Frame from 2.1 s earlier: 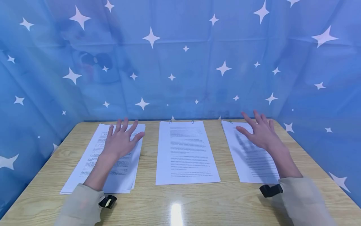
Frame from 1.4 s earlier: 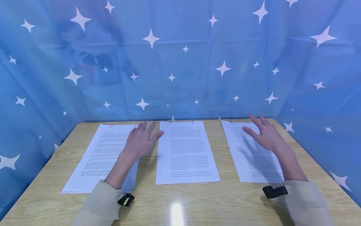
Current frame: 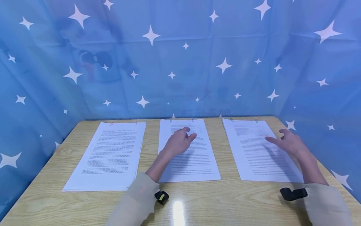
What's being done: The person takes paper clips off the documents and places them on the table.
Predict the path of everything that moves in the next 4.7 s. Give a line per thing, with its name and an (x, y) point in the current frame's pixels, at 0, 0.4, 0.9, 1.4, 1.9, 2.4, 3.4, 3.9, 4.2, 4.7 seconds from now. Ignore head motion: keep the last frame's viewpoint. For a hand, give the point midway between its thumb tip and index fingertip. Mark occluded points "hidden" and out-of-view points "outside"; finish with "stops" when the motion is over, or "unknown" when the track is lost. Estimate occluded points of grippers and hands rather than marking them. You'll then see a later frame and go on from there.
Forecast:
stack of printed white paper: (257, 149) (257, 149) (258, 149) (255, 151) (254, 152) (256, 151) (254, 136) (248, 133) (241, 131) (226, 131)
green paper clip: (232, 121) (232, 121) (232, 120) (228, 122) (226, 122) (226, 123) (224, 103) (218, 97) (211, 94) (199, 92)
green paper clip: (257, 121) (257, 121) (256, 122) (253, 123) (251, 123) (251, 121) (256, 95) (251, 89) (245, 86) (233, 85)
left hand: (198, 132) (206, 136) (218, 142) (228, 149) (231, 149) (232, 149) (228, 138) (220, 134) (217, 135) (202, 133)
right hand: (280, 134) (282, 142) (280, 147) (277, 148) (275, 149) (278, 140) (278, 123) (272, 119) (265, 118) (252, 119)

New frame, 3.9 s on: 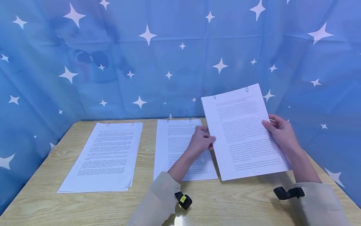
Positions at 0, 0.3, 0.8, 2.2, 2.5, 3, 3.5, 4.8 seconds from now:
stack of printed white paper: (244, 132) (237, 130) (223, 130) (192, 135) (192, 135) (189, 138) (187, 145) (188, 154)
green paper clip: (214, 97) (208, 93) (195, 92) (173, 88) (173, 86) (167, 93) (161, 101) (155, 116)
green paper clip: (246, 89) (241, 86) (230, 85) (214, 88) (215, 88) (209, 92) (205, 96) (199, 106)
left hand: (216, 134) (214, 134) (199, 133) (168, 132) (168, 131) (163, 120) (157, 111) (157, 113)
right hand: (267, 119) (261, 117) (248, 118) (218, 130) (219, 130) (216, 133) (214, 136) (212, 139)

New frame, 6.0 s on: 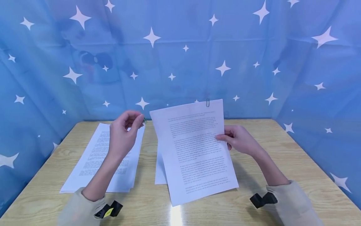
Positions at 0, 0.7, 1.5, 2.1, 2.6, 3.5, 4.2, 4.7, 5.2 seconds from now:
green paper clip: (143, 124) (147, 136) (152, 156) (152, 164) stops
left hand: (148, 117) (151, 134) (156, 153) (155, 162) (153, 163) (154, 147) (161, 128) (175, 122) (188, 116)

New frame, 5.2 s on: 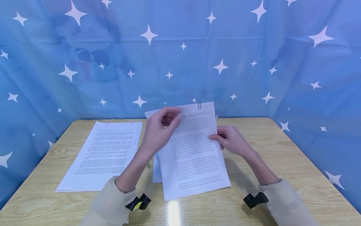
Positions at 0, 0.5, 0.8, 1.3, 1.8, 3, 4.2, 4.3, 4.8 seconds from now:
green paper clip: (199, 105) (197, 108) (195, 110) (195, 114) (196, 115) (196, 114) (169, 126) (166, 127) (155, 137)
left hand: (185, 115) (192, 109) (196, 108) (200, 113) (200, 113) (200, 111) (173, 123) (171, 124) (159, 134)

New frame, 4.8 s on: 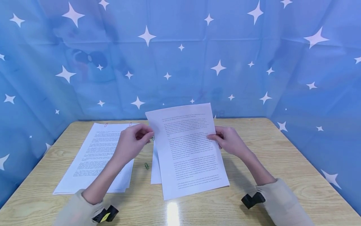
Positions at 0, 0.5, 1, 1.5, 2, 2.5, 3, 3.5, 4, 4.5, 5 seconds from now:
stack of printed white paper: (188, 151) (188, 151) (188, 150) (188, 149) (188, 150) (189, 150) (189, 148) (188, 146) (190, 139) (192, 134) (197, 130)
green paper clip: (153, 138) (147, 146) (142, 155) (139, 163) (139, 167) stops
left hand: (157, 135) (151, 143) (146, 153) (143, 161) (142, 165) (141, 161) (147, 149) (159, 138) (167, 140) (168, 135) (174, 132)
right hand: (211, 136) (211, 136) (212, 136) (212, 136) (212, 136) (212, 136) (213, 135) (214, 134) (216, 131) (219, 128) (226, 130)

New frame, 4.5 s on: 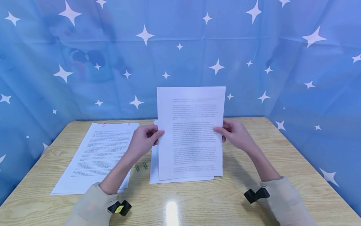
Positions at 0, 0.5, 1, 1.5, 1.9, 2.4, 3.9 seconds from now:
stack of printed white paper: (190, 133) (195, 129) (205, 128) (221, 127) (228, 132) (235, 136) (243, 148)
left hand: (167, 135) (173, 131) (182, 131) (196, 134) (204, 137) (212, 139) (222, 149)
right hand: (218, 127) (224, 130) (236, 128) (250, 126) (256, 127) (261, 131) (267, 140)

